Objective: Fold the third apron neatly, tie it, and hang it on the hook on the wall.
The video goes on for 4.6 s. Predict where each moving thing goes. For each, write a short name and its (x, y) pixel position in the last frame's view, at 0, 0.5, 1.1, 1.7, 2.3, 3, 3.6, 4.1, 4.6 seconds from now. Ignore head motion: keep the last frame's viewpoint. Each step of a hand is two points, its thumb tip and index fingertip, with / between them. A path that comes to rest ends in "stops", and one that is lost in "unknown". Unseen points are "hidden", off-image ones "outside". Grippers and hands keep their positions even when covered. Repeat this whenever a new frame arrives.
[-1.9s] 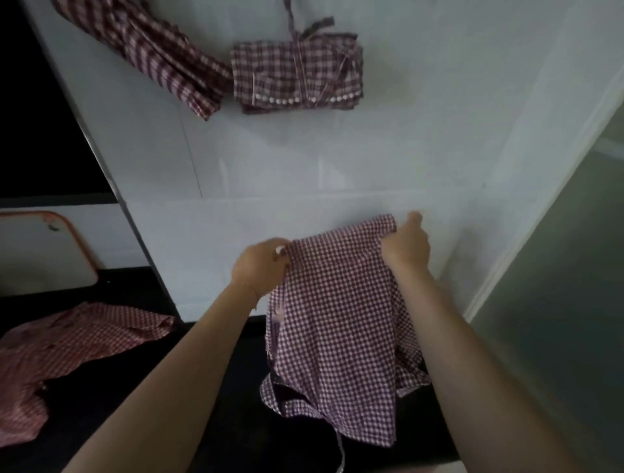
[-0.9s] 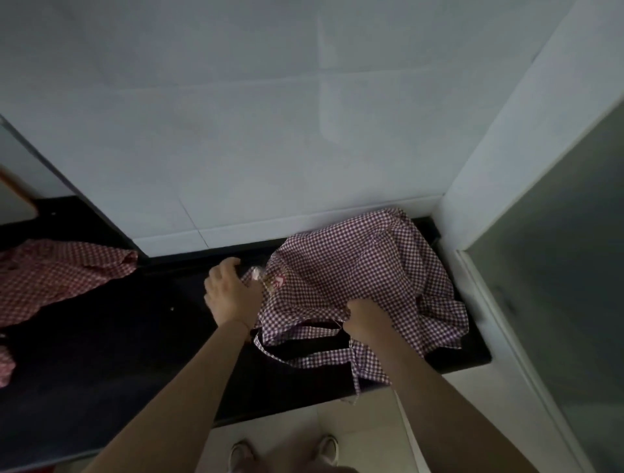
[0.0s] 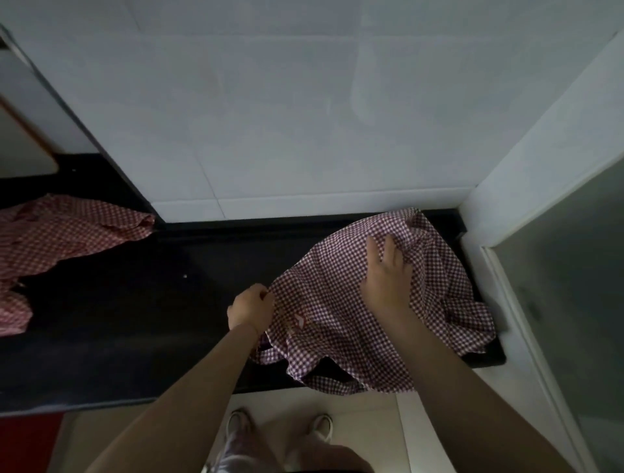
purple gingham apron with daisy: (361, 307) (302, 324) (304, 333) (292, 323) (283, 319) (294, 324) (296, 327) (303, 270) (303, 318)
left hand: (268, 292)/(270, 302) (281, 278)/(285, 266) (290, 306)/(290, 312) (264, 310)/(266, 303) (235, 288)/(241, 295) (272, 303)/(264, 295) (255, 265)/(254, 262) (217, 196)/(218, 181) (262, 285)/(260, 275)
right hand: (365, 273)/(373, 238) (357, 271)/(359, 273) (377, 303)/(378, 316) (378, 287)/(388, 282) (447, 241)/(463, 227) (366, 304)/(374, 294) (373, 253)/(382, 247) (419, 176)/(426, 149) (360, 281)/(365, 277)

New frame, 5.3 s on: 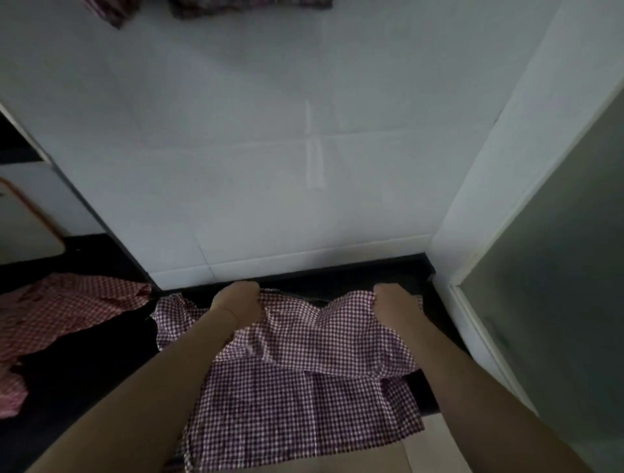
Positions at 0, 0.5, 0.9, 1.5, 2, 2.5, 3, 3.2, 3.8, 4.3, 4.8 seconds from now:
purple gingham apron with daisy: (297, 366) (280, 313) (287, 295) (296, 394) (285, 399) (280, 392) (287, 383) (293, 382) (309, 382) (290, 347) (280, 349)
left hand: (260, 301)/(256, 301) (240, 204)/(204, 204) (199, 185)/(201, 188) (270, 338)/(263, 337) (257, 345)/(255, 338) (254, 338)/(252, 334) (320, 323)/(322, 308) (328, 318)/(327, 325) (318, 362)/(295, 341) (287, 331)/(277, 302) (399, 348)/(382, 332)
right hand: (372, 296)/(375, 300) (397, 222)/(410, 220) (392, 163)/(387, 171) (362, 351)/(381, 357) (381, 330)/(384, 333) (368, 337)/(371, 337) (376, 322)/(378, 325) (382, 323)/(386, 325) (374, 321)/(373, 316) (416, 353)/(441, 339) (388, 296)/(384, 305)

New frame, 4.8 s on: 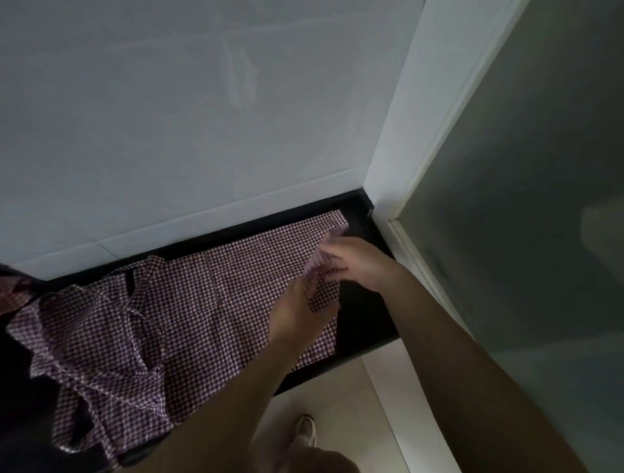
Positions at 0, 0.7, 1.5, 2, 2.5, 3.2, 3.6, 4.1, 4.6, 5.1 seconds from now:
purple gingham apron with daisy: (200, 327) (200, 317) (193, 314) (202, 318) (211, 317) (215, 319) (214, 325) (255, 320) (231, 323) (195, 330)
left hand: (337, 298)/(319, 283) (303, 297)/(301, 299) (260, 292)/(257, 287) (250, 300)/(224, 294) (333, 331)/(342, 315) (302, 332)/(278, 287) (278, 319)/(252, 288) (168, 333)/(148, 304) (87, 332)/(95, 329) (106, 341)/(116, 348)
right hand: (321, 244)/(317, 255) (322, 292)/(306, 287) (309, 261)/(307, 260) (337, 303)/(337, 278) (383, 278)/(375, 285) (372, 307)/(394, 303) (402, 298)/(405, 291) (309, 306)/(320, 279) (152, 327)/(162, 317) (93, 296)/(110, 309)

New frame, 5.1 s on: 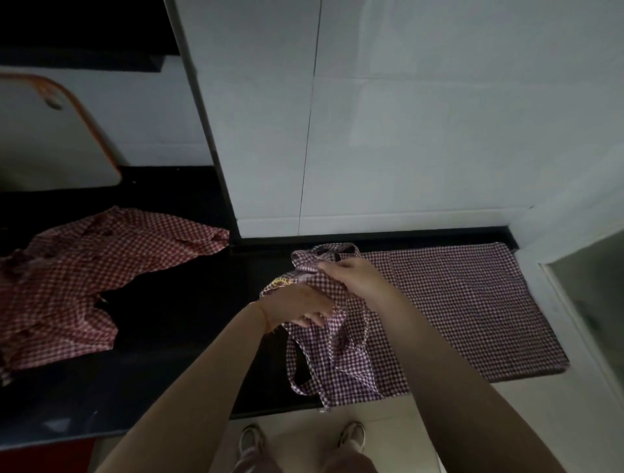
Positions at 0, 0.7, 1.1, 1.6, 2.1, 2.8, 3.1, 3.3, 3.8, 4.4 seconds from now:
purple gingham apron with daisy: (409, 317) (429, 317) (431, 313) (439, 315) (407, 324) (360, 330) (367, 325) (370, 325) (372, 320) (352, 321)
left hand: (330, 304)/(333, 312) (324, 305)/(329, 286) (334, 292)/(328, 265) (332, 266)/(328, 268) (297, 297)/(289, 299) (189, 298)/(176, 283) (251, 334)/(260, 307) (242, 310)/(235, 293) (217, 294)/(197, 269) (199, 252)/(194, 258)
right hand: (319, 265)/(322, 278) (373, 301)/(369, 305) (373, 280)/(363, 276) (370, 254)/(367, 256) (324, 240)/(332, 249) (241, 305)/(244, 307) (315, 332)/(333, 318) (327, 329)/(345, 316) (297, 269)/(309, 252) (206, 272)/(208, 272)

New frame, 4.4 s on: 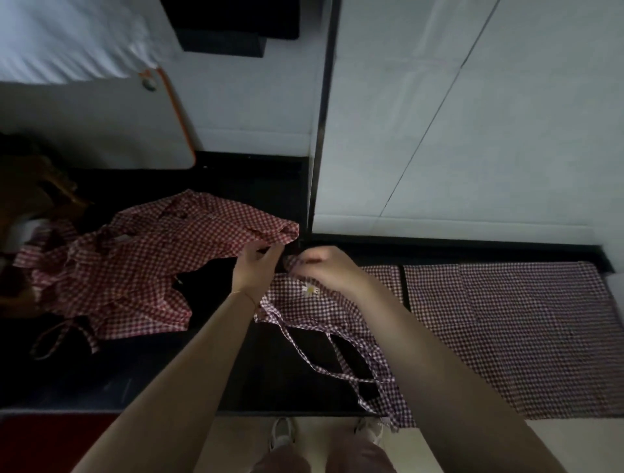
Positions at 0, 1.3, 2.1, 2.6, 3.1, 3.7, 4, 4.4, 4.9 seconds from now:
purple gingham apron with daisy: (444, 336) (447, 339) (445, 346) (439, 333) (416, 330) (428, 330) (444, 350) (454, 344) (438, 318)
left hand: (281, 246)/(272, 250) (309, 277)/(305, 236) (291, 292)/(278, 291) (330, 327)/(323, 286) (353, 361)/(358, 316) (474, 413)/(460, 356) (465, 413)/(466, 375) (435, 400)/(421, 388) (430, 284)/(421, 286)
right hand: (292, 268)/(291, 267) (343, 281)/(356, 290) (373, 327)/(385, 295) (364, 336)/(388, 296) (394, 364)/(415, 336) (502, 424)/(502, 371) (541, 419)/(526, 396) (562, 380)/(560, 386) (540, 310)/(541, 318)

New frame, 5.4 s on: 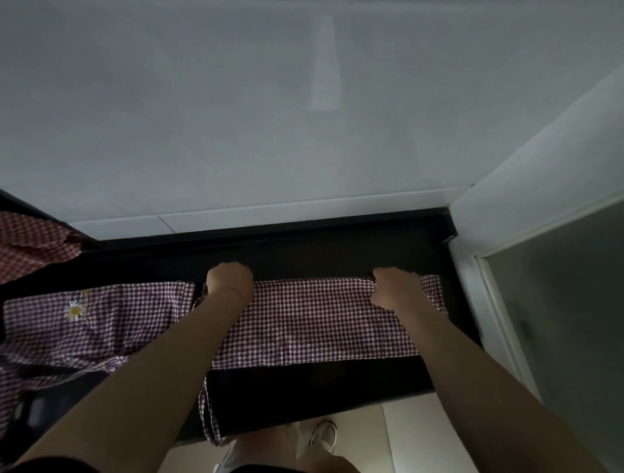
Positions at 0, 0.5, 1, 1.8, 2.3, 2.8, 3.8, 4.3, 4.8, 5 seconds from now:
purple gingham apron with daisy: (244, 322) (241, 318) (243, 321) (277, 340) (248, 345) (249, 345) (237, 351) (239, 349) (243, 347) (253, 344)
left hand: (241, 280)/(236, 283) (295, 279)/(288, 276) (306, 317)/(302, 299) (208, 354)/(204, 348) (163, 346)/(133, 302) (125, 342)/(124, 304) (94, 345)/(95, 345) (161, 311)/(154, 303) (116, 234)/(97, 226) (199, 306)/(191, 306)
right hand: (371, 293)/(374, 281) (416, 285)/(417, 292) (353, 315)/(378, 287) (246, 358)/(246, 354) (215, 346)/(270, 321) (210, 340)/(228, 324) (133, 277)/(140, 318) (194, 273)/(187, 279) (206, 278)/(212, 278) (211, 274)/(210, 278)

